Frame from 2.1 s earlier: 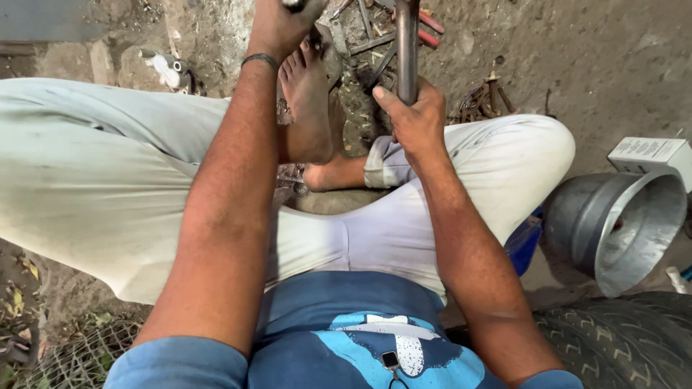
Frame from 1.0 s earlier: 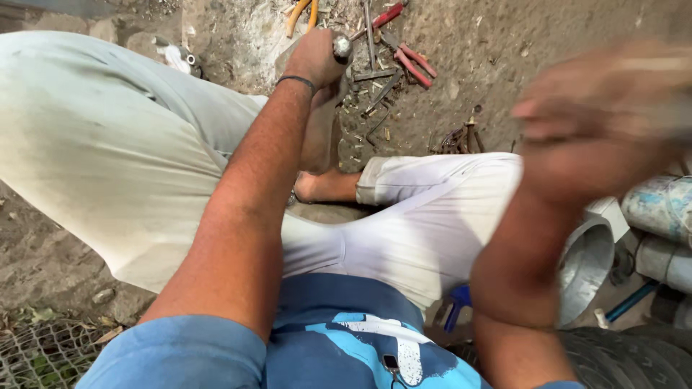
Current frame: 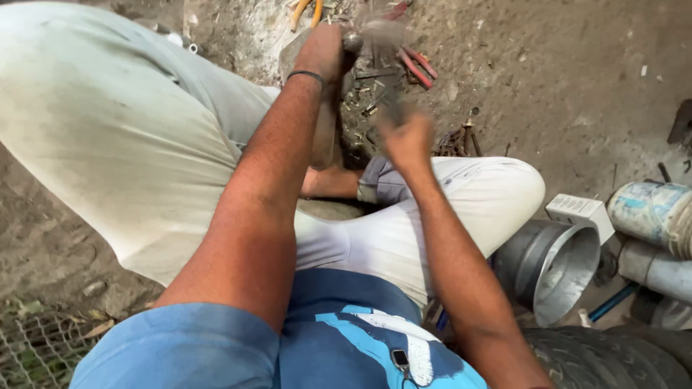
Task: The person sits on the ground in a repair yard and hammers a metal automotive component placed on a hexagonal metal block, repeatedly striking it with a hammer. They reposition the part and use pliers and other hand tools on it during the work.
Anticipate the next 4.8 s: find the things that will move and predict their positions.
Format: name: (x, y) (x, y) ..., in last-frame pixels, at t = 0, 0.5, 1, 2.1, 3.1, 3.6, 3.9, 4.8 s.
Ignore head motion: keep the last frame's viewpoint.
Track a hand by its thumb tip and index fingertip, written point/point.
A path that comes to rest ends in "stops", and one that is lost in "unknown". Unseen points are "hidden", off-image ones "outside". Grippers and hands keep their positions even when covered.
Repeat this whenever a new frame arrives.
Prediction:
steel-handled sledge hammer: (387, 67) (462, 92) (452, 88) (376, 68) (609, 54) (402, 64) (452, 57) (432, 64)
steel chisel with mushroomed head: (350, 44) (327, 15) (344, 45) (340, 37) (346, 37) (341, 34) (314, 12) (348, 39)
left hand: (347, 49)/(346, 54) (349, 15)/(341, 20) (355, 49)/(349, 45) (348, 41)/(350, 33) (356, 39)/(348, 39) (350, 38)/(343, 42) (332, 2)/(332, 11) (361, 38)/(349, 39)
right hand: (378, 106)/(394, 105) (409, 127)/(414, 143) (411, 119)/(413, 138) (368, 106)/(383, 106) (481, 56)/(484, 76) (389, 110)/(404, 105) (408, 99)/(419, 113) (400, 93)/(415, 107)

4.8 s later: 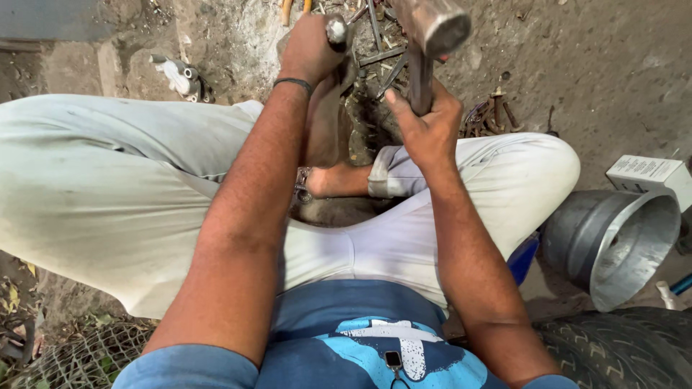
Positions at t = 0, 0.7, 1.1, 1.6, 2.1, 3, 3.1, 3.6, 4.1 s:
steel-handled sledge hammer: (422, 54) (648, 82) (406, 29) (369, 53) (485, 48) (413, 40) (412, 39) (424, 25) (371, 48)
steel chisel with mushroomed head: (336, 33) (340, 28) (338, 27) (326, 19) (329, 24) (282, 12) (291, 10) (335, 23) (343, 27)
left hand: (350, 30)/(338, 33) (343, 32)/(336, 32) (341, 35)/(336, 31) (338, 27)/(325, 27) (344, 22)/(326, 33) outside/(293, 1) outside/(300, 4) (347, 29)/(333, 26) (344, 30)/(349, 36)
right hand: (389, 94)/(410, 105) (484, 62)/(488, 86) (388, 94)/(402, 97) (370, 100)/(386, 92) (399, 57)/(414, 81) (389, 104)/(401, 113) (387, 101)/(401, 111) (395, 91)/(412, 99) (377, 103)/(393, 96)

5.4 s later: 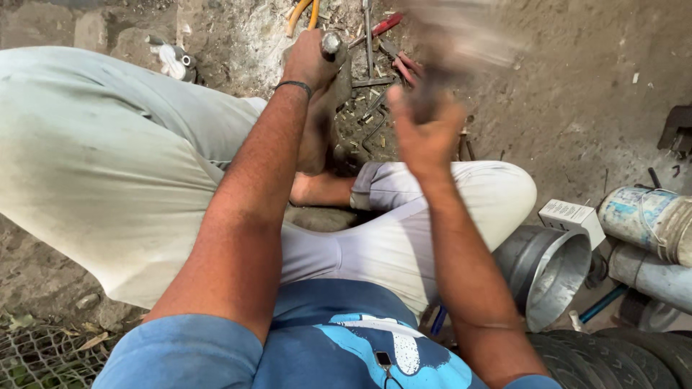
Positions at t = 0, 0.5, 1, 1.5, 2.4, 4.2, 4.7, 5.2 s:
steel-handled sledge hammer: (443, 59) (415, 64) (385, 102) (377, 102) (373, 97) (381, 73) (361, 76) (385, 78)
steel chisel with mushroomed head: (330, 46) (311, 39) (298, 25) hidden hidden hidden hidden hidden
small metal automotive component: hidden (340, 64) (340, 64) (314, 57) (333, 58) (319, 52) (316, 47) (313, 42)
left hand: (343, 50)/(330, 52) (328, 32)/(325, 32) (311, 12)/(312, 25) (318, 65)/(313, 61) (313, 41)/(313, 35) (310, 41)/(305, 32) unknown
right hand: (393, 88)/(407, 94) (386, 118)/(394, 121) (370, 122)/(375, 132) (363, 124)/(368, 134) (361, 127)/(364, 135) (367, 103)/(373, 113) (354, 108)/(362, 108) (365, 95)/(370, 110)

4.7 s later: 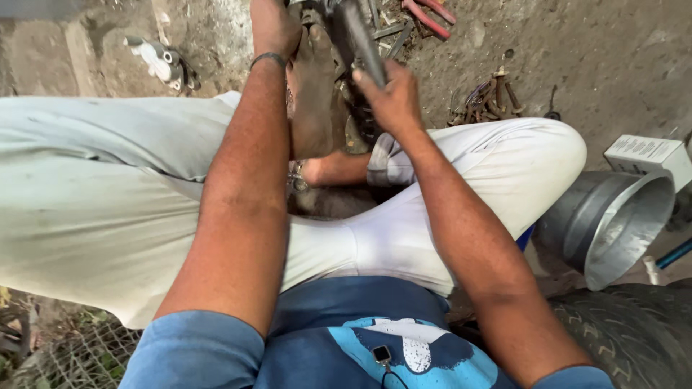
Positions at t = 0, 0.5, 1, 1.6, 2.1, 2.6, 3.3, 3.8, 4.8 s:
steel-handled sledge hammer: (360, 35) (388, 32) (389, 39) (380, 50) (378, 52) (377, 55) (361, 66) (363, 64) (374, 53)
steel chisel with mushroomed head: hidden hidden hidden hidden hidden hidden hidden outside (276, 40)
right hand: (357, 76)/(369, 73) (365, 59)/(376, 75) (366, 65)/(377, 78) (361, 74)/(370, 85) (359, 76)/(368, 85) (360, 80)/(368, 90) (356, 105)/(366, 110) (356, 104)/(362, 113) (373, 84)/(380, 96)

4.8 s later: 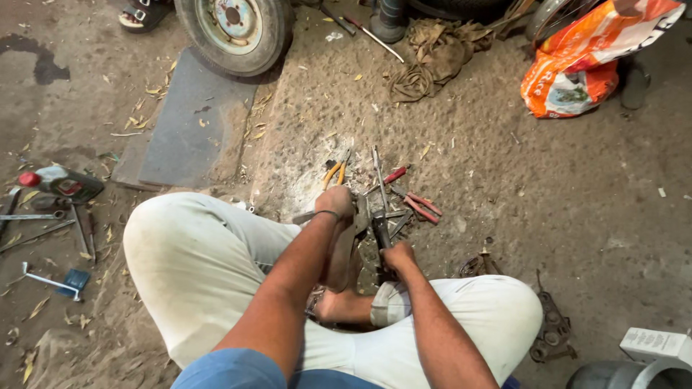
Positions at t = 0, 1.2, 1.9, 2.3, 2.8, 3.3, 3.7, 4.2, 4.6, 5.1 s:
steel chisel with mushroomed head: (316, 214) (335, 183) (351, 196) (350, 193) (337, 188) (336, 189) (338, 188) (343, 190) (341, 182) (334, 181)
left hand: (347, 207)/(345, 202) (349, 180)/(340, 182) (368, 202)/(362, 195) (366, 196)/(359, 194) (352, 195)/(350, 190) (353, 186)/(352, 186) (359, 192)/(354, 191) (358, 195)/(352, 196) (356, 189)/(347, 197) (347, 181)/(342, 189)

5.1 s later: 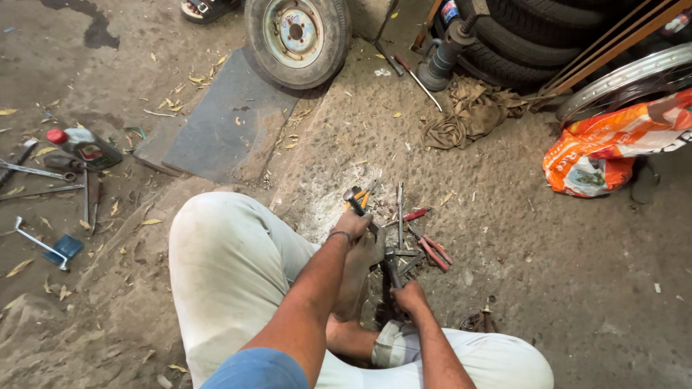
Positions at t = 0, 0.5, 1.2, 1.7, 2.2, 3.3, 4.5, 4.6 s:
steel-handled sledge hammer: (393, 270) (392, 272) (389, 278) (390, 275) (389, 274) (399, 251) (407, 250) (412, 253)
steel chisel with mushroomed head: (360, 212) (371, 211) (362, 238) (349, 219) (365, 232) (377, 229) (373, 224) (378, 228)
left hand: (374, 215)/(365, 221) (381, 220)/(373, 220) (373, 241)/(373, 231) (374, 224)/(372, 221) (375, 240)/(373, 232) (382, 234)/(383, 230) (383, 230)/(373, 229) (383, 233)/(374, 230)
right hand: (390, 289)/(396, 298) (388, 287)/(398, 293) (386, 290)/(394, 291) (390, 302)/(395, 301) (387, 295)/(393, 297) (392, 282)/(398, 290) (395, 275)/(403, 283) (402, 280)/(407, 286)

